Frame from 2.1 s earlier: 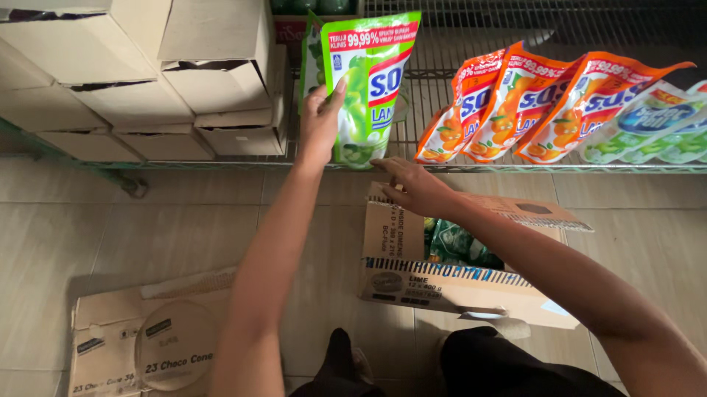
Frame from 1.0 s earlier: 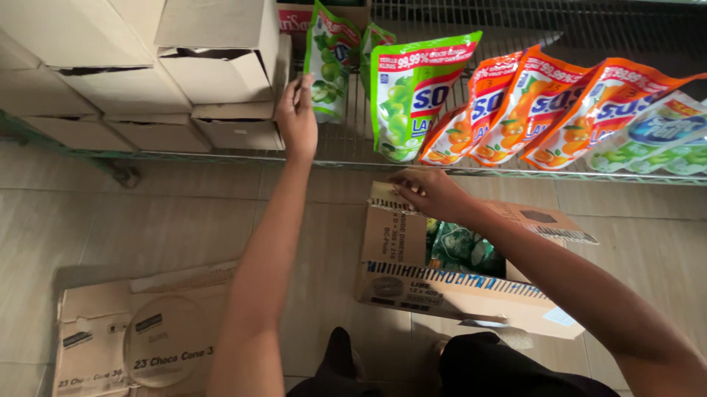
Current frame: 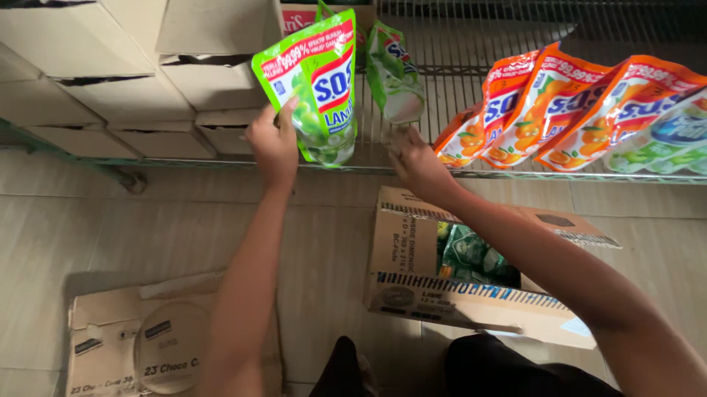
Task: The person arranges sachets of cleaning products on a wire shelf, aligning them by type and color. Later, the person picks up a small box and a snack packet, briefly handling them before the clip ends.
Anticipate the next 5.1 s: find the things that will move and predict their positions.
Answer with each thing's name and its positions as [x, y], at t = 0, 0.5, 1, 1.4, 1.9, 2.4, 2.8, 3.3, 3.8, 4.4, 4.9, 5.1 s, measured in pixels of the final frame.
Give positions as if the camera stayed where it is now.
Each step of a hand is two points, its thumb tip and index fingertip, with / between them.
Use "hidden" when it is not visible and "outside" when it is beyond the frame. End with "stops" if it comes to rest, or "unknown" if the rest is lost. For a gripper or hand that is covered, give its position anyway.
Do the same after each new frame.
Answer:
green S.O.S floor cleaner pouch: [318, 90] [323, 99] [326, 99] [326, 99] [326, 99] [326, 99] [326, 99] [325, 96] [368, 99] stops
green S.O.S floor cleaner pouch: [394, 73] [385, 94] [382, 133] [396, 167] [413, 129] [426, 93] [431, 104] stops
left hand: [293, 101]/[293, 98] [296, 115]/[294, 115] [305, 122]/[270, 110] [363, 143]/[360, 152] [377, 89]/[385, 106] [385, 76]/[395, 92] [391, 93]/[392, 86] [301, 77]/[301, 72] [363, 74]/[365, 65] [321, 117]/[304, 94] [320, 142]/[324, 110] [315, 141]/[319, 111]
right hand: [395, 159]/[391, 143] [404, 128]/[395, 106] [378, 173]/[378, 158] [403, 206]/[395, 186] [405, 239]/[373, 227] [400, 188]/[400, 181] [432, 153]/[434, 146] [426, 135]/[427, 132] [421, 149]/[422, 146] [401, 173]/[399, 166] [399, 192]/[397, 184] [384, 189]/[379, 162]

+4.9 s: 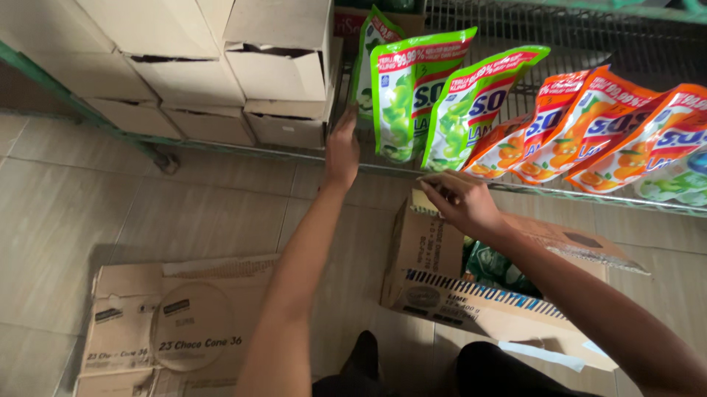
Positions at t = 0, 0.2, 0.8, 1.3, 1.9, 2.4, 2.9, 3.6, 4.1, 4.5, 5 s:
green S.O.S floor cleaner pouch: [369, 55] [369, 55] [369, 55] [369, 55] [369, 55] [366, 67] [328, 113] [327, 184] [308, 174] [306, 159] [288, 121]
left hand: [347, 135]/[355, 104] [342, 134]/[350, 104] [354, 138]/[335, 113] [339, 156]/[349, 110] [372, 109]/[356, 91] [368, 125]/[361, 92] [327, 143]/[328, 98] [300, 150]/[309, 143] [311, 130]/[317, 133] [297, 122]/[296, 138] [290, 87]/[299, 99]
right hand: [423, 190]/[422, 182] [408, 185]/[406, 158] [385, 196]/[373, 149] [369, 189]/[359, 149] [353, 204]/[368, 163] [326, 242]/[338, 217] [352, 194]/[375, 172] [348, 203]/[354, 184] [327, 210]/[364, 171] [370, 168]/[393, 145] [321, 194]/[346, 160]

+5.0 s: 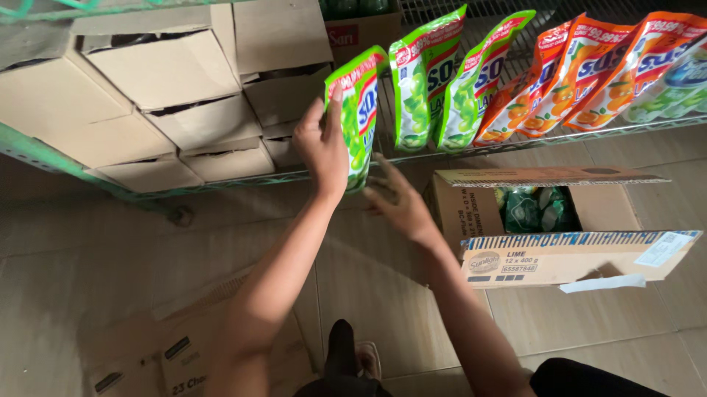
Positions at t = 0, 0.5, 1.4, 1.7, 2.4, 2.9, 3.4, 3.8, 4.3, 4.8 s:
green S.O.S floor cleaner pouch: [357, 117] [371, 105] [364, 84] [364, 84] [364, 84] [364, 84] [364, 84] [364, 84] [364, 84] hidden
left hand: [335, 91]/[339, 103] [353, 75]/[359, 72] [341, 80]/[320, 57] [388, 119]/[373, 95] [389, 119]/[386, 123] [400, 123]/[387, 117] [400, 114]/[399, 113] [410, 137]/[414, 90] [475, 0]/outside unknown
right hand: [368, 193]/[380, 156] [349, 187]/[368, 141] [370, 169]/[382, 136] [371, 181]/[397, 147] [379, 183]/[399, 155] [382, 180]/[403, 151] [384, 179]/[406, 148] [422, 148]/[443, 94] [477, 3]/outside unknown

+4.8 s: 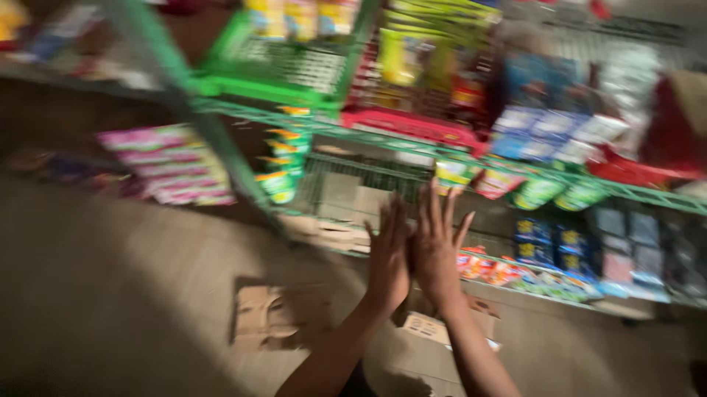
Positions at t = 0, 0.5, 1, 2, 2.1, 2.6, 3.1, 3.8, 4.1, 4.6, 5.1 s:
red and yellow Formula display box: hidden hidden [173, 101] [173, 101] [173, 101] [272, 149] [257, 307] [274, 331] [286, 337] [309, 347] [308, 376]
red and yellow toothbrush pack: hidden hidden hidden hidden hidden [125, 203] [125, 203] [313, 276] [342, 288] outside outside
left hand: [410, 239]/[401, 204] [264, 248]/[237, 215] [171, 244]/[135, 226] [154, 228]/[119, 203] [148, 227]/[114, 202] [160, 227]/[130, 190] [232, 323]/[267, 282] [259, 355]/[289, 315] [268, 361]/[302, 321] [302, 374]/[332, 337] outside/[344, 379]
right hand: [412, 234]/[422, 192] [264, 241]/[256, 196] [174, 241]/[153, 196] [185, 171]/[207, 133] [185, 169]/[212, 130] [270, 188]/[301, 172] [282, 379]/[311, 353] [339, 296]/[351, 274] [371, 321]/[376, 308] outside outside

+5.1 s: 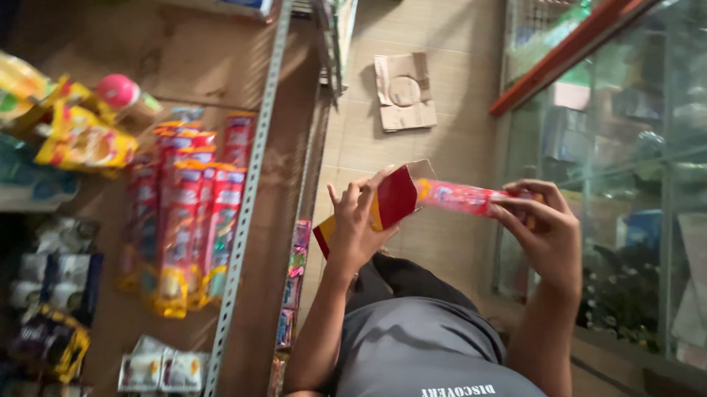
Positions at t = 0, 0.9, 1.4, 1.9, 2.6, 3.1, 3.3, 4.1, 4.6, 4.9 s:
red and yellow Formula display box: [381, 205] [414, 204] [506, 237] [565, 283] [557, 289] [552, 256] [560, 274] [579, 322] [592, 337] [599, 342]
red and yellow toothbrush pack: [470, 200] [493, 185] [502, 232] [579, 320] [587, 330] [621, 338] [637, 339] [593, 316] [561, 305] [566, 303]
left hand: [402, 227]/[385, 169] [405, 217]/[372, 163] [466, 235]/[464, 168] [500, 265]/[523, 196] [497, 270]/[520, 201] [490, 251]/[504, 185] [494, 266]/[514, 205] [509, 302]/[536, 239] [515, 324]/[543, 259] [520, 320]/[548, 261]
right hand: [497, 213]/[504, 194] [561, 195]/[597, 165] [530, 300]/[536, 271] [557, 315]/[573, 304] [627, 346]/[653, 342] [654, 367]/[662, 367] outside [648, 369]/[681, 364] [610, 342]/[646, 339] [626, 350]/[641, 344]

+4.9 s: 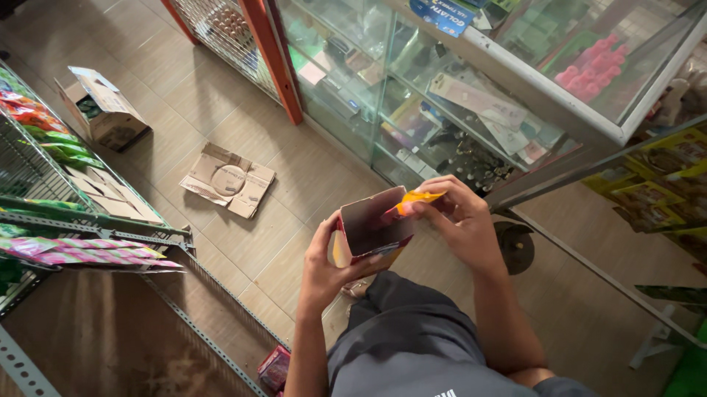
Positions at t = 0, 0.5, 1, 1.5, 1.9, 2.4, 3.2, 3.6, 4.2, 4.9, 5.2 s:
red and yellow Formula display box: [371, 232] [368, 231] [366, 228] [361, 221] [361, 227] [350, 223] [262, 349] outside [241, 396] [261, 320] [264, 326]
red and yellow toothbrush pack: [402, 210] [386, 204] [377, 204] [371, 198] [370, 202] [354, 200] [250, 332] outside [226, 382] [229, 288] [234, 288]
red and yellow toothbrush pack: outside outside outside outside outside outside outside outside outside [228, 315] [261, 304]
left hand: [376, 257]/[345, 210] [372, 253]/[341, 211] [370, 249]/[338, 206] [367, 242]/[333, 203] [368, 245]/[335, 207] [357, 243]/[311, 207] [282, 360]/[225, 364] outside [271, 396]/outside [266, 328]/[217, 337] [272, 327]/[223, 338]
right hand: [416, 206]/[417, 194] [393, 208]/[393, 192] [390, 204]/[384, 188] [389, 194]/[380, 180] [388, 197]/[377, 185] [370, 188]/[372, 150] [249, 296]/[241, 289] outside [139, 303]/[136, 301] [299, 266]/[299, 271] [314, 298]/[305, 291]

